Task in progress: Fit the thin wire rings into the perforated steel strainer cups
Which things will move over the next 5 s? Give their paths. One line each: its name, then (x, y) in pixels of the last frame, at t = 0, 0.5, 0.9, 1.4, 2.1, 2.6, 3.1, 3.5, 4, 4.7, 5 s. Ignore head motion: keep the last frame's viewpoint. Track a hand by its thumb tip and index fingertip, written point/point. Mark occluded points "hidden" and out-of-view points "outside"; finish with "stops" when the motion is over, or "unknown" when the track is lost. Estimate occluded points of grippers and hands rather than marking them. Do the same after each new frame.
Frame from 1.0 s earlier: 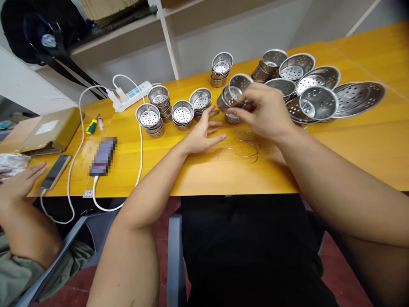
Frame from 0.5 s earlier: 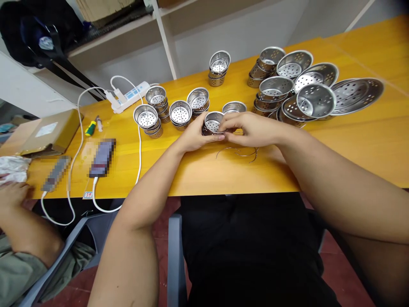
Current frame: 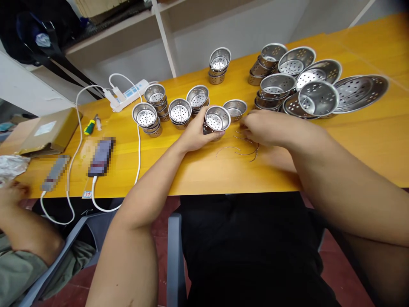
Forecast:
perforated steel strainer cup: (217, 119) (217, 120) (216, 117) (213, 117) (209, 111) (207, 113) (211, 114) (212, 112) (214, 115) stops
thin wire ring: hidden (235, 129) (235, 131) (236, 133) (232, 101) (224, 99) (220, 104) (221, 102) (220, 105) (220, 111) (218, 114)
left hand: (223, 135)/(219, 110) (224, 135)/(219, 111) (224, 134)/(216, 106) (224, 133)/(214, 103) (221, 126)/(209, 93) (222, 126)/(207, 91) (221, 130)/(209, 95) (219, 129)/(211, 96) (224, 139)/(215, 100) (224, 136)/(219, 104) (225, 132)/(218, 105)

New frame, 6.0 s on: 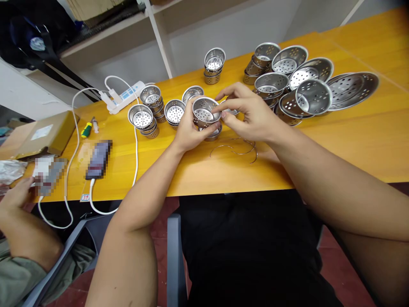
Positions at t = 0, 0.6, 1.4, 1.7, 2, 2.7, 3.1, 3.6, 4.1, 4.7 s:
perforated steel strainer cup: (206, 112) (213, 119) (224, 88) (220, 88) (215, 91) (211, 97) stops
perforated steel strainer cup: (214, 132) (214, 132) (212, 131) (212, 131) (212, 129) (210, 128) (209, 128) (209, 127) (208, 120) (206, 114)
thin wire ring: hidden hidden hidden hidden hidden (247, 148) (248, 148) (231, 138) (217, 97) (214, 98)
left hand: (216, 127)/(204, 95) (210, 122)/(202, 96) (221, 146)/(214, 116) (214, 146)/(213, 121) (216, 144)/(214, 114) (214, 143)/(210, 114) (213, 142)/(211, 116) (214, 140)/(211, 114) (225, 131)/(211, 107) (220, 126)/(210, 92)
right hand: (213, 123)/(213, 121) (213, 111)/(220, 105) (223, 86)/(227, 81) (226, 89)/(222, 90) (218, 101)/(215, 100) (235, 125)/(230, 128) (259, 151)/(265, 150) (242, 145)/(243, 145) (216, 102)/(227, 101) (212, 93)/(214, 95)

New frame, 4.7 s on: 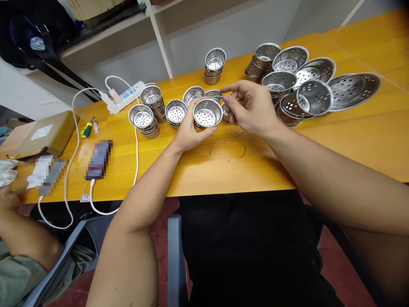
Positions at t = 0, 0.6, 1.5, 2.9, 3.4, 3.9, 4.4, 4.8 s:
thin wire ring: (215, 98) (212, 101) (214, 107) (211, 115) (211, 116) (213, 116) (213, 109) (209, 116)
left hand: (222, 126)/(211, 92) (218, 130)/(205, 100) (221, 138)/(209, 102) (219, 131)/(210, 107) (218, 133)/(210, 106) (218, 134)/(212, 105) (218, 131)/(209, 100) (218, 130)/(207, 98)
right hand: (214, 93)/(216, 96) (213, 105)/(219, 106) (209, 110)/(214, 109) (207, 127)/(218, 120) (207, 126)/(218, 121) (208, 126)/(221, 121) (212, 114)/(217, 112) (220, 123)/(206, 125)

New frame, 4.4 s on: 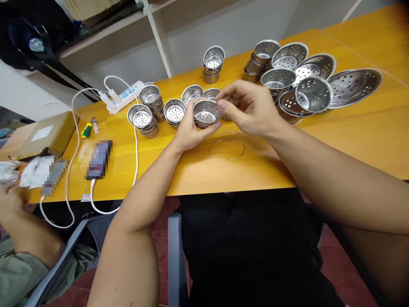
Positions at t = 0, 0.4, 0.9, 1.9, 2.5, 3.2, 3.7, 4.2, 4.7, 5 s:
perforated steel strainer cup: (206, 113) (205, 114) (210, 123) (217, 125) stops
perforated steel strainer cup: hidden hidden (229, 109) (208, 109) (212, 113) (211, 112) (209, 111) (205, 110) (207, 113) (210, 115)
thin wire ring: (211, 107) (207, 115) hidden hidden hidden hidden hidden hidden hidden hidden
thin wire ring: hidden hidden hidden (236, 132) (230, 137) (233, 135) (229, 136) (228, 117) (216, 97) (213, 105)
left hand: (216, 130)/(207, 99) (216, 129)/(206, 97) (215, 134)/(208, 109) (218, 123)/(202, 85) (218, 127)/(211, 93) (221, 126)/(211, 92) (219, 126)/(209, 89) (211, 122)/(199, 89) (215, 127)/(202, 93) (223, 134)/(208, 95)
right hand: (209, 112)/(215, 110) (219, 121)/(205, 123) (231, 108)/(222, 107) unknown

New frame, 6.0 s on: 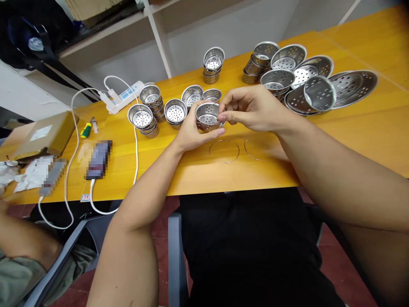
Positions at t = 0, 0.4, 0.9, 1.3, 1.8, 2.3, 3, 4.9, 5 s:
perforated steel strainer cup: (212, 96) (212, 96) (212, 96) (212, 96) (211, 95) (222, 96) (209, 98) (218, 91) (218, 91)
perforated steel strainer cup: (218, 125) (218, 125) (218, 125) (218, 125) (218, 125) (213, 123) (209, 111) (221, 111) (221, 111)
perforated steel strainer cup: (209, 117) (209, 117) (207, 113) (207, 112) (215, 115) (214, 114) (209, 106) (220, 104) (220, 104)
left hand: (221, 130)/(212, 97) (220, 130)/(212, 101) (218, 126)/(206, 95) (217, 124)/(204, 91) (220, 130)/(211, 100) (209, 126)/(206, 109) unknown
right hand: (217, 124)/(218, 117) (212, 128)/(220, 121) (213, 117)/(212, 109) (218, 122)/(205, 122) (218, 102)/(210, 94) (222, 104)/(220, 105) (215, 116)/(204, 115) unknown

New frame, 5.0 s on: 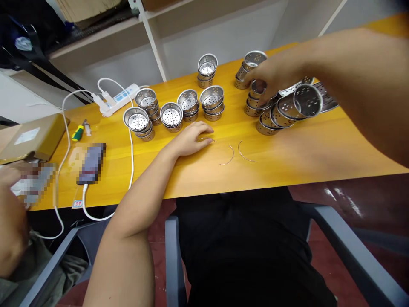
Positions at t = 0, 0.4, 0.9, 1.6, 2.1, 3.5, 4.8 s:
stack of steel strainer cups: hidden (252, 86) (204, 128) (196, 111) (196, 114) (196, 116) (201, 116)
perforated steel strainer cup: (253, 110) (242, 108) (244, 107) (244, 107) (244, 107) (244, 107) hidden
thin wire ring: (214, 144) (214, 144) (214, 144) (214, 144) (214, 144) hidden (219, 97)
left hand: (211, 141)/(213, 134) (211, 138)/(214, 127) (218, 143)/(213, 115) (201, 131)/(192, 97) (202, 135)/(191, 95) (206, 133)/(193, 97) (208, 131)/(197, 98)

